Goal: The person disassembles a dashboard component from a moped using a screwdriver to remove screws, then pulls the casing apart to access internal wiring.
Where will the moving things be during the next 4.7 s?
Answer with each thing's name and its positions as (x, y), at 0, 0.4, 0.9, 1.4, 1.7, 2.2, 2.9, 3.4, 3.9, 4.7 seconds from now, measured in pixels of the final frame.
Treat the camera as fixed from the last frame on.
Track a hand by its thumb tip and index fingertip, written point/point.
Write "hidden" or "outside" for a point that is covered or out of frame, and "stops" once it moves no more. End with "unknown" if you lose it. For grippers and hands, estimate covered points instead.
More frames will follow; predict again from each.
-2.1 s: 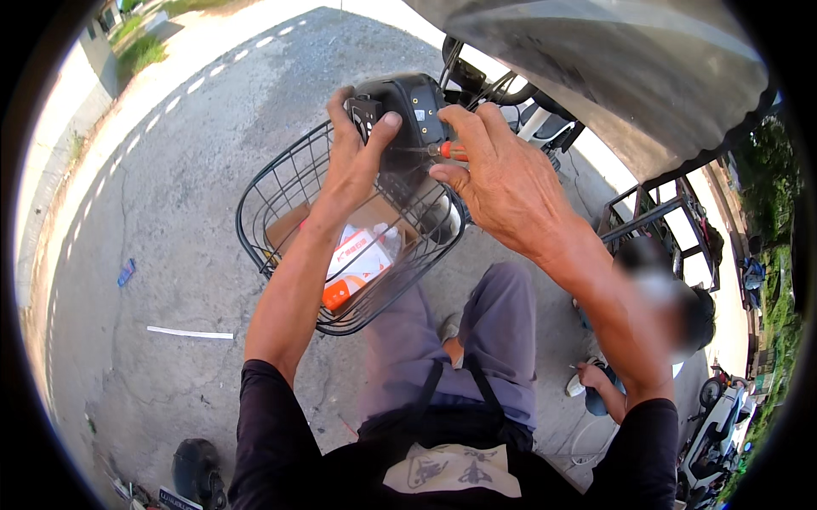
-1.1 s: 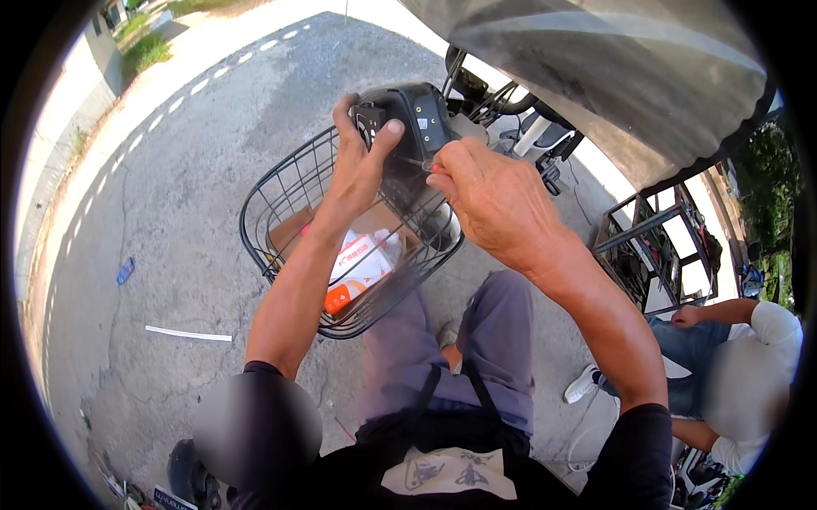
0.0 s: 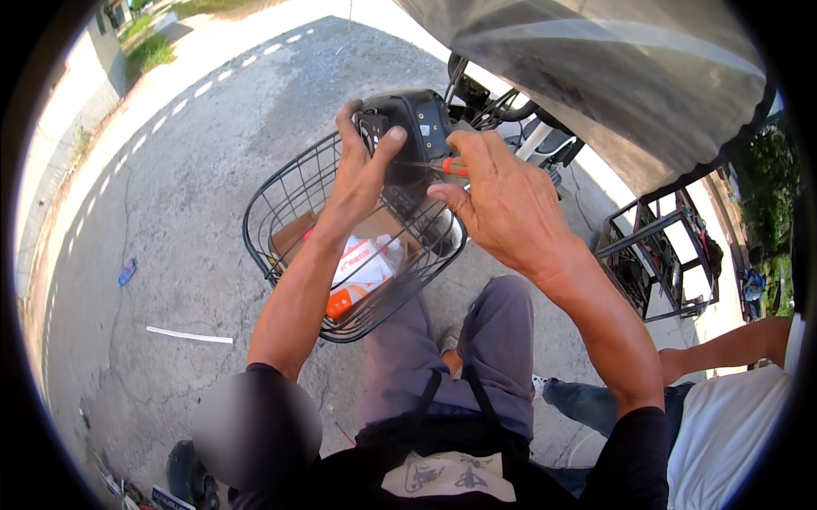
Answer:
red-handled screwdriver: (440, 166) (438, 166) (436, 171) (430, 176) (427, 170) (430, 169) (433, 169) (436, 171) (466, 186) (407, 185)
right hand: (449, 185)/(458, 175) (455, 190)/(461, 177) (453, 187)/(458, 172) (433, 198)/(445, 181) (440, 195)/(448, 182) (447, 188)/(454, 173) (451, 197)/(450, 179) (465, 204)/(453, 177) (489, 207)/(484, 178) (420, 163)/(419, 158)

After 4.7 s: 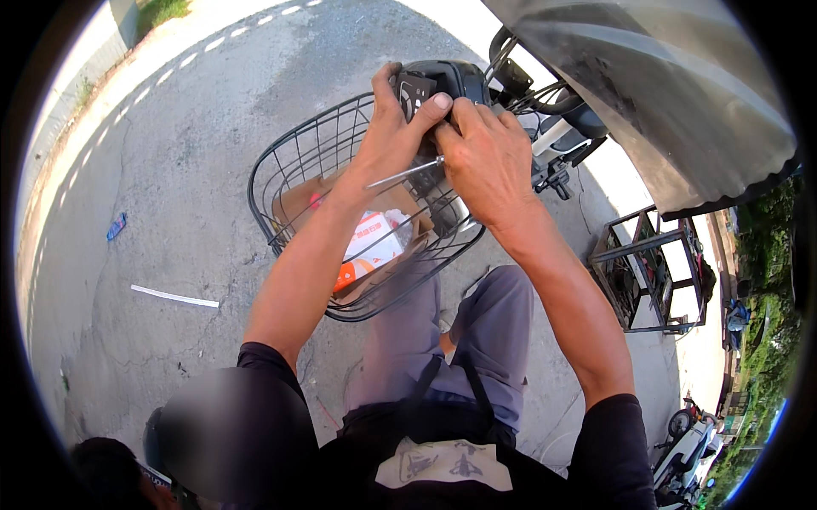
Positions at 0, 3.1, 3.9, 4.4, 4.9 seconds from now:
red-handled screwdriver: (437, 161) hidden (402, 111) (418, 120) (396, 116)
black dashboard panel: (415, 97) hidden (391, 113) (397, 116) (385, 109)
left hand: (449, 94)/(402, 68) (452, 111)/(406, 71) (390, 72)/(406, 65) (400, 62)/(420, 66) (418, 96)/(397, 70)
right hand: (454, 139)/(453, 134) (439, 137)/(437, 125) (421, 100)/(414, 87) (426, 108)/(416, 100) (404, 108)/(405, 88)

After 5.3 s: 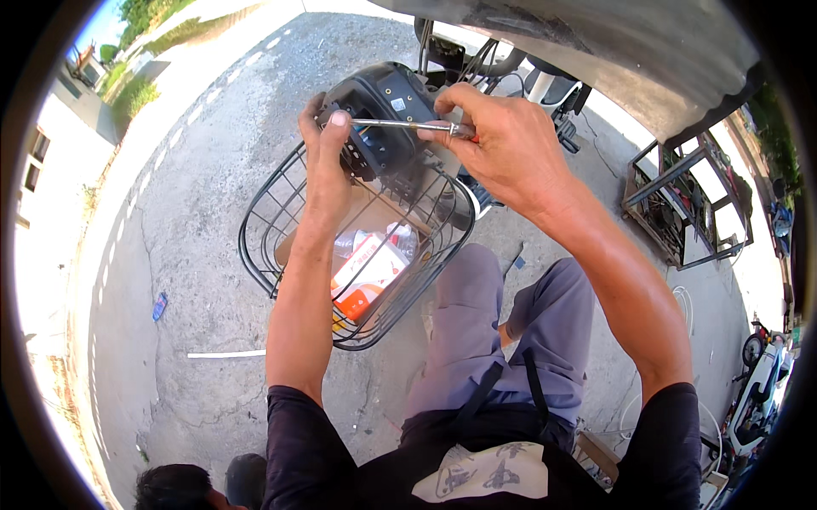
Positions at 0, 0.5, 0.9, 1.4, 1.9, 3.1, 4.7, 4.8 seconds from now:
red-handled screwdriver: (447, 127) (456, 127) (432, 98) (413, 101) (405, 102) (407, 114) (404, 111) (397, 113)
left hand: (336, 111)/(329, 97) (354, 127)/(324, 97) (375, 142)/(324, 94) (370, 144)/(321, 95) (376, 146)/(323, 96) (392, 148)/(330, 96) (384, 142)/(326, 96) (384, 143)/(322, 97)
right hand: (432, 143)/(450, 122) (483, 147)/(480, 123) (451, 115)/(456, 92) (435, 123)/(433, 97) (423, 134)/(437, 105) (437, 146)/(443, 123) (433, 133)/(428, 102) (433, 135)/(427, 107)

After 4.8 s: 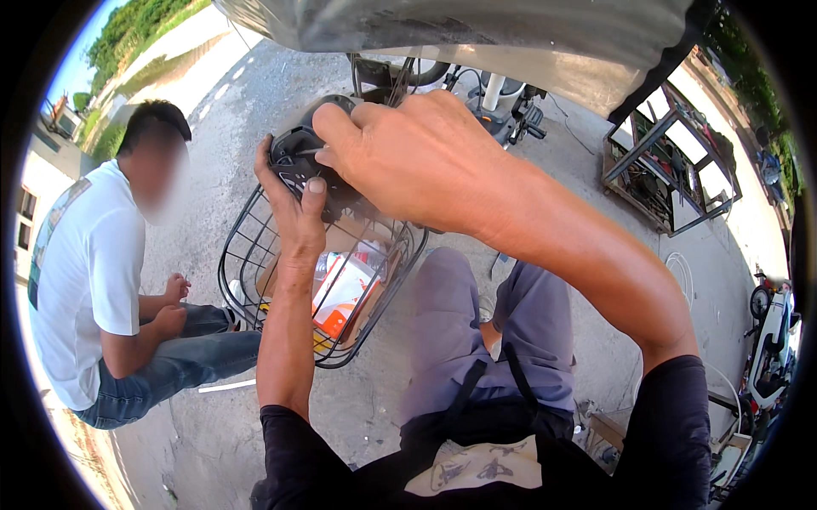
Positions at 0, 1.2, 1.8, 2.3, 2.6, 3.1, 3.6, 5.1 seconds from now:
red-handled screwdriver: (320, 150) (318, 145) (310, 146) (318, 140) (322, 144) (326, 142) (332, 143) (428, 126)
left hand: (322, 175)/(269, 137) (319, 174)/(273, 133) (319, 175)/(278, 134) (317, 174)/(273, 133) (316, 174)/(274, 132) (311, 178)/(271, 136) (313, 178)/(271, 135) (299, 173)/(270, 133)
right hand: (357, 163)/(346, 138) (350, 168)/(344, 140) (332, 177)/(325, 136) (345, 167)/(343, 134) (346, 175)/(345, 147) (358, 173)/(358, 145) (360, 167)/(354, 140) (449, 151)/(410, 146)

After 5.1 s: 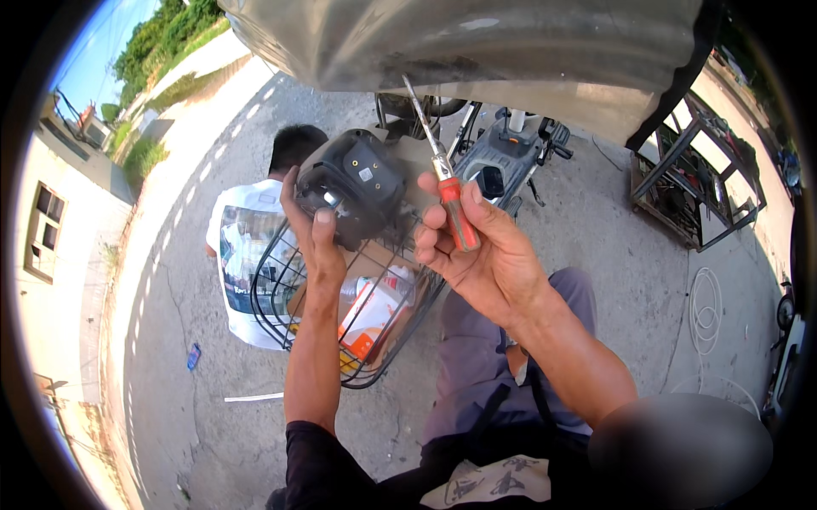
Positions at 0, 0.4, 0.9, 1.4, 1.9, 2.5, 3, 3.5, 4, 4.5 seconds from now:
red-handled screwdriver: (442, 167) (372, 197) (337, 211) (461, 211) (518, 252) (444, 264) (280, 281) (259, 290) (553, 244) hidden
black dashboard panel: (319, 208) (315, 204) (318, 204) (318, 206) (316, 210) (336, 213) (342, 203) (339, 203) (321, 208) (319, 215)
left hand: (324, 210)/(296, 167) (326, 208)/(297, 166) (336, 201)/(299, 165) (321, 201)/(297, 167) (316, 201)/(293, 169) (341, 202)/(302, 169) (348, 194)/(303, 167) (348, 190)/(307, 163) (314, 196)/(298, 165) (332, 206)/(283, 170)
right hand: (462, 192)/(426, 187) (362, 193)/(352, 190) (339, 191)/(341, 186) (421, 191)/(421, 184) (481, 246)/(477, 241) (389, 254)/(381, 245) (260, 299)/(255, 285) (259, 297)/(253, 285) (520, 240)/(519, 239) (493, 214)/(495, 212)

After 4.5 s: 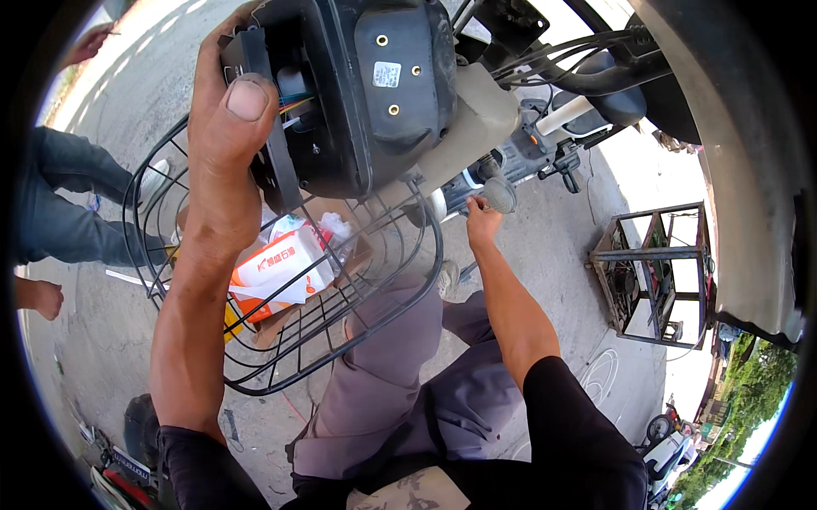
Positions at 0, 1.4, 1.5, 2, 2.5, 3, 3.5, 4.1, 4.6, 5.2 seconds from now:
red-handled screwdriver: hidden (569, 312) (568, 327) (340, 219) (309, 177) (335, 169) (345, 170) (460, 166) (540, 263) hidden
black dashboard panel: (262, 115) (267, 98) (269, 94) (277, 95) (286, 86) (298, 80) (297, 83) (286, 86) (262, 89) (213, 126)
left hand: (294, 118)/(254, 5) (250, 57)/(281, 15) (252, 65)/(280, 18) (274, 79)/(291, 16) (281, 75)/(291, 13) (291, 74)/(295, 15) (287, 70)/(295, 17) (280, 63)/(298, 18) (253, 45)/(292, 13) (183, 89)/(234, 68)
right hand: (469, 199)/(472, 197) (539, 274)/(544, 264) (528, 279)/(538, 267) (361, 191)/(346, 159) (347, 160)/(351, 155) (369, 156)/(368, 146) (373, 145)/(378, 141) (420, 145)/(410, 120) (509, 241)/(504, 233) (454, 212)/(457, 208)

